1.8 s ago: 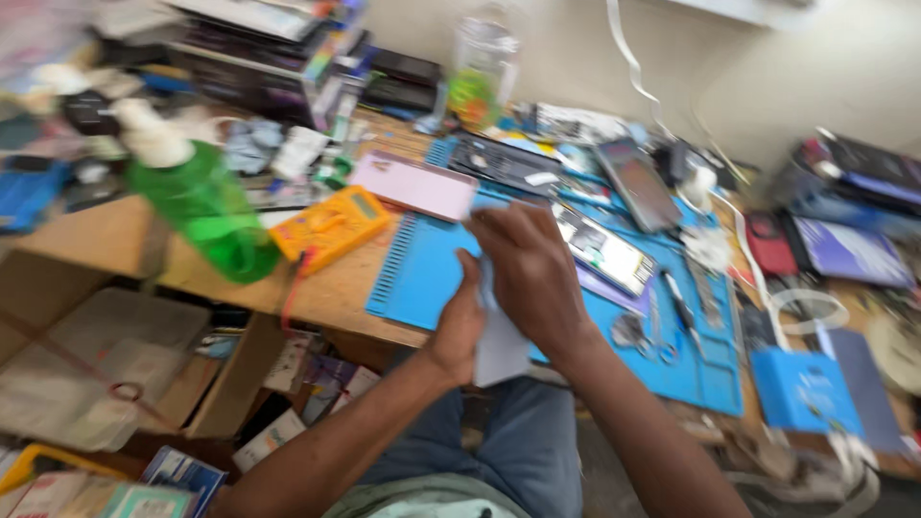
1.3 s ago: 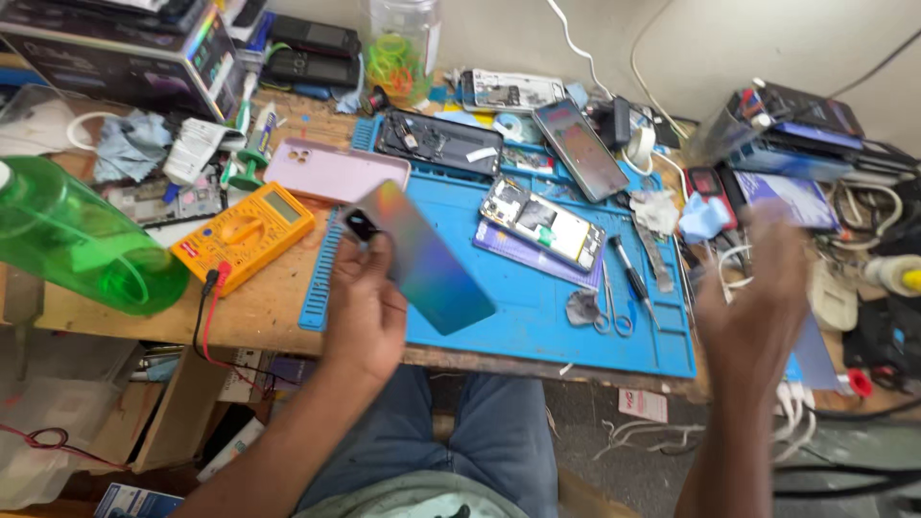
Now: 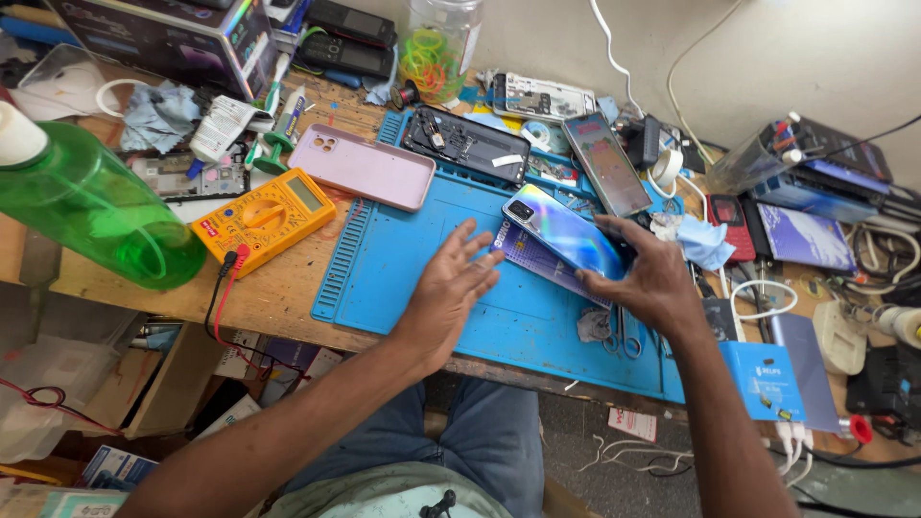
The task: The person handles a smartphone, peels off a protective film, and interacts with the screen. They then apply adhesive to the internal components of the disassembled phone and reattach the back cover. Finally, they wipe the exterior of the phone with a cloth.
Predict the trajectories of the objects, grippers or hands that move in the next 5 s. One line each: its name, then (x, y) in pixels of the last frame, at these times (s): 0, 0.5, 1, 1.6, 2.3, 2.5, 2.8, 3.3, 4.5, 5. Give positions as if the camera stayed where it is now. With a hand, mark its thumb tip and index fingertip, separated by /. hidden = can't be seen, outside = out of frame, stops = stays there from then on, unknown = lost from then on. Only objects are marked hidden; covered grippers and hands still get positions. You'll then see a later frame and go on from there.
iridescent phone back cover: (564, 235) (530, 268) (524, 303) (520, 315) (525, 329) (522, 313) (515, 284) (515, 287) (462, 285) (471, 276)
smartphone: (564, 239) (530, 267) (525, 302) (520, 314) (525, 329) (522, 313) (515, 283) (515, 286) (463, 284) (472, 274)
light blue cleaning cloth: (704, 242) (704, 242) (704, 242) (704, 242) (704, 242) (704, 242) (704, 242) (704, 242) (489, 228) (498, 281)
left hand: (489, 254)/(473, 222) (490, 247)/(499, 214) (495, 258)/(513, 243) (501, 254)/(523, 255) (516, 258)/(531, 260) (518, 256)/(529, 252) (500, 231)/(509, 229) (488, 218)/(498, 216) (428, 253)/(497, 242) (419, 227)/(497, 222)
right hand: (582, 280)/(598, 220) (512, 328)/(573, 261) (549, 272)/(546, 249) (550, 279)/(549, 263) (554, 271)/(549, 261) (552, 270)/(544, 263) (511, 348)/(512, 314) (527, 341)/(520, 317) (423, 354)/(467, 254) (432, 426)/(477, 324)

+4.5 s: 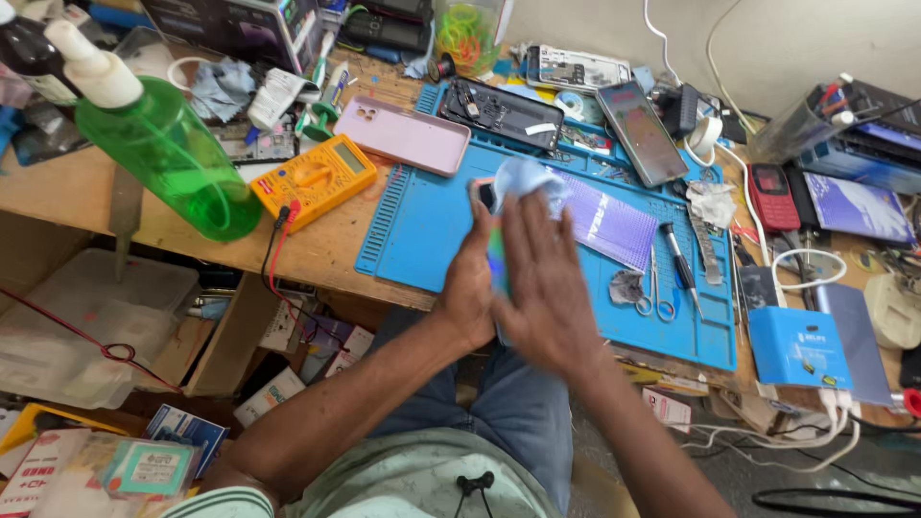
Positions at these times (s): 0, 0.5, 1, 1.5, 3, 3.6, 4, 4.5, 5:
iridescent phone back cover: (498, 252) (507, 241) (513, 229) (508, 223) hidden hidden hidden hidden hidden
smartphone: (498, 252) (507, 241) (513, 229) (508, 223) (526, 222) (545, 170) (575, 146) (550, 128) (554, 122)
light blue cleaning cloth: (527, 184) (533, 243) (577, 257) (641, 233) stops
left hand: (467, 218)/(531, 213) (460, 193)/(532, 191) (465, 174)/(544, 180) (491, 185)/(539, 168) (488, 185)/(510, 172) (496, 135)/(582, 154) (533, 103)/(605, 128) (510, 91)/(585, 111) (506, 103)/(566, 119)
right hand: (462, 308)/(504, 217) (468, 379)/(511, 289) (562, 306)/(581, 260) (573, 282)/(560, 268) (546, 270)/(572, 218) (545, 259)/(580, 194) (554, 254)/(572, 189) (599, 183)/(617, 117) (523, 230)/(532, 167)

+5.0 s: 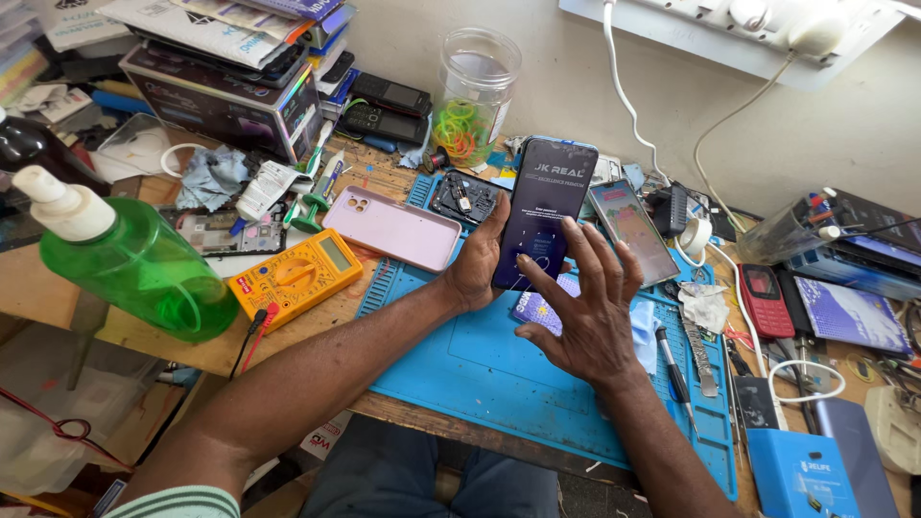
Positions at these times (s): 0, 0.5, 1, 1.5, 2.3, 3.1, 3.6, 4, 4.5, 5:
right hand: (509, 330)/(520, 263) (524, 329)/(533, 266) (534, 318)/(544, 258) (501, 331)/(514, 265) (554, 315)/(565, 255) (622, 295)/(621, 234) (647, 280)/(644, 227) (639, 279)/(641, 236) (612, 271)/(629, 233) (601, 265)/(622, 225)

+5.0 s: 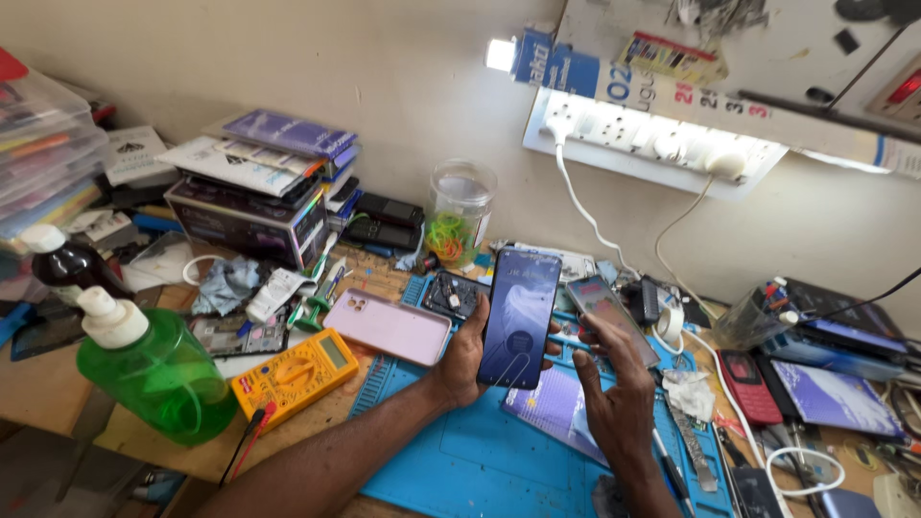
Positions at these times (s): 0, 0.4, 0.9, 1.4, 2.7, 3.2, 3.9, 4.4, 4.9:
smartphone: (520, 319) (513, 309) (504, 313) (507, 320) (523, 340) (526, 359) (529, 365) (530, 366) (555, 357)
left hand: (479, 288)/(545, 301) (469, 287)/(539, 309) (461, 290)/(527, 308) (458, 293)/(531, 312) (519, 320)/(531, 307) (523, 330)/(531, 317) (526, 337)/(536, 324) (527, 336)/(540, 325) (539, 357)/(535, 325)
right hand: (576, 347)/(590, 310) (530, 375)/(555, 310) (556, 372)/(574, 312) (596, 363)/(581, 319) (529, 372)/(547, 401) (531, 371)/(551, 404) (536, 364)/(545, 393) (528, 367)/(544, 397) (568, 379)/(579, 371)

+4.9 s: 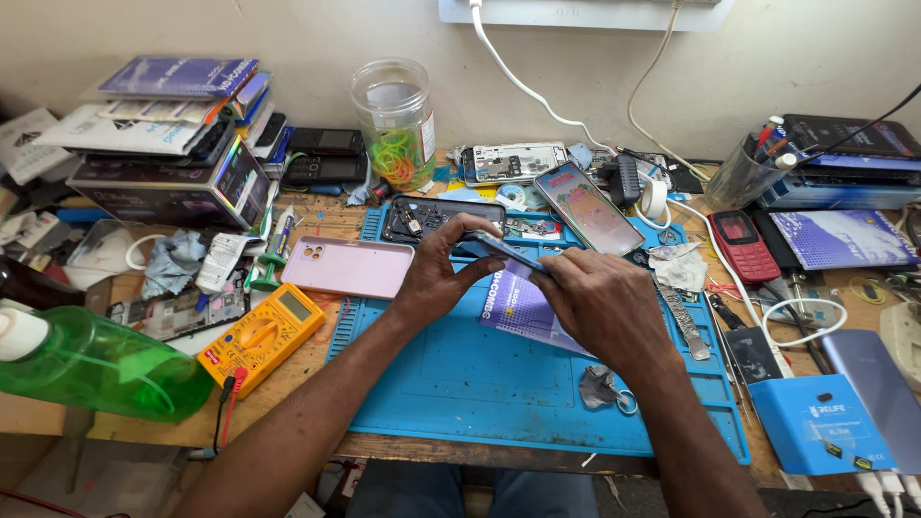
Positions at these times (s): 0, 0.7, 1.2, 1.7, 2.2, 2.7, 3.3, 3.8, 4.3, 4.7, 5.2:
left hand: (504, 262)/(495, 228) (507, 271)/(505, 256) (508, 276)/(506, 262) (507, 277)/(505, 263) (508, 277)/(507, 262) (484, 274)/(492, 252) (501, 280)/(505, 263) stops
right hand: (538, 279)/(549, 268) (533, 277)/(533, 256) (530, 281)/(525, 260) (528, 281)/(525, 262) (528, 280)/(525, 261) (527, 278)/(525, 259) (536, 283)/(534, 264) (526, 288)/(526, 265) (530, 280)/(530, 268) (527, 284)/(525, 268) (546, 286)/(539, 265)

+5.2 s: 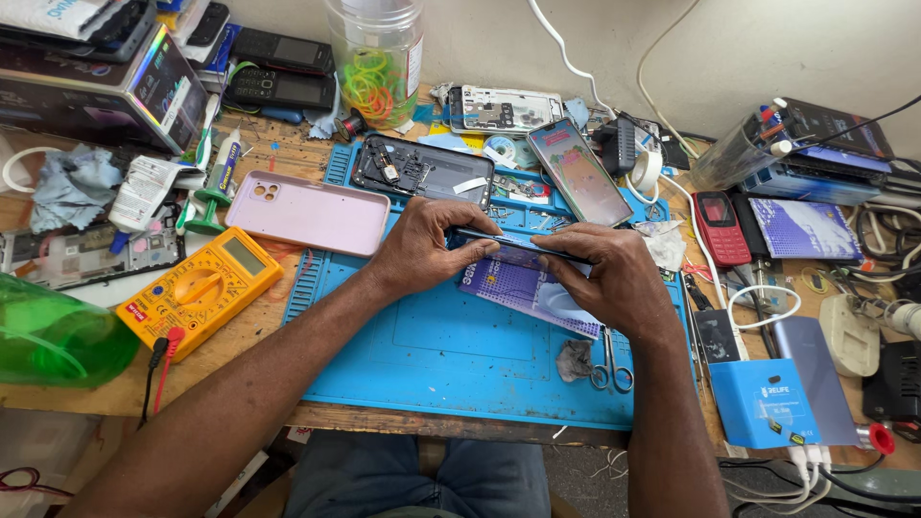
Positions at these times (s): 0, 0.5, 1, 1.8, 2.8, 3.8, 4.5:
smartphone: (521, 246) (519, 249) (521, 251) (517, 210) (526, 204) (546, 200) (549, 215)
left hand: (496, 248)/(498, 236) (490, 253)/(498, 239) (487, 258)/(498, 239) (485, 197)/(479, 154) (513, 247)/(516, 174) (521, 222)/(537, 195) (630, 308)/(645, 273)
right hand: (541, 261)/(535, 238) (541, 266)/(535, 240) (542, 269)/(534, 242) (548, 223)/(550, 204) (546, 210)/(526, 204) (557, 215)/(562, 206) (532, 219)/(528, 205)

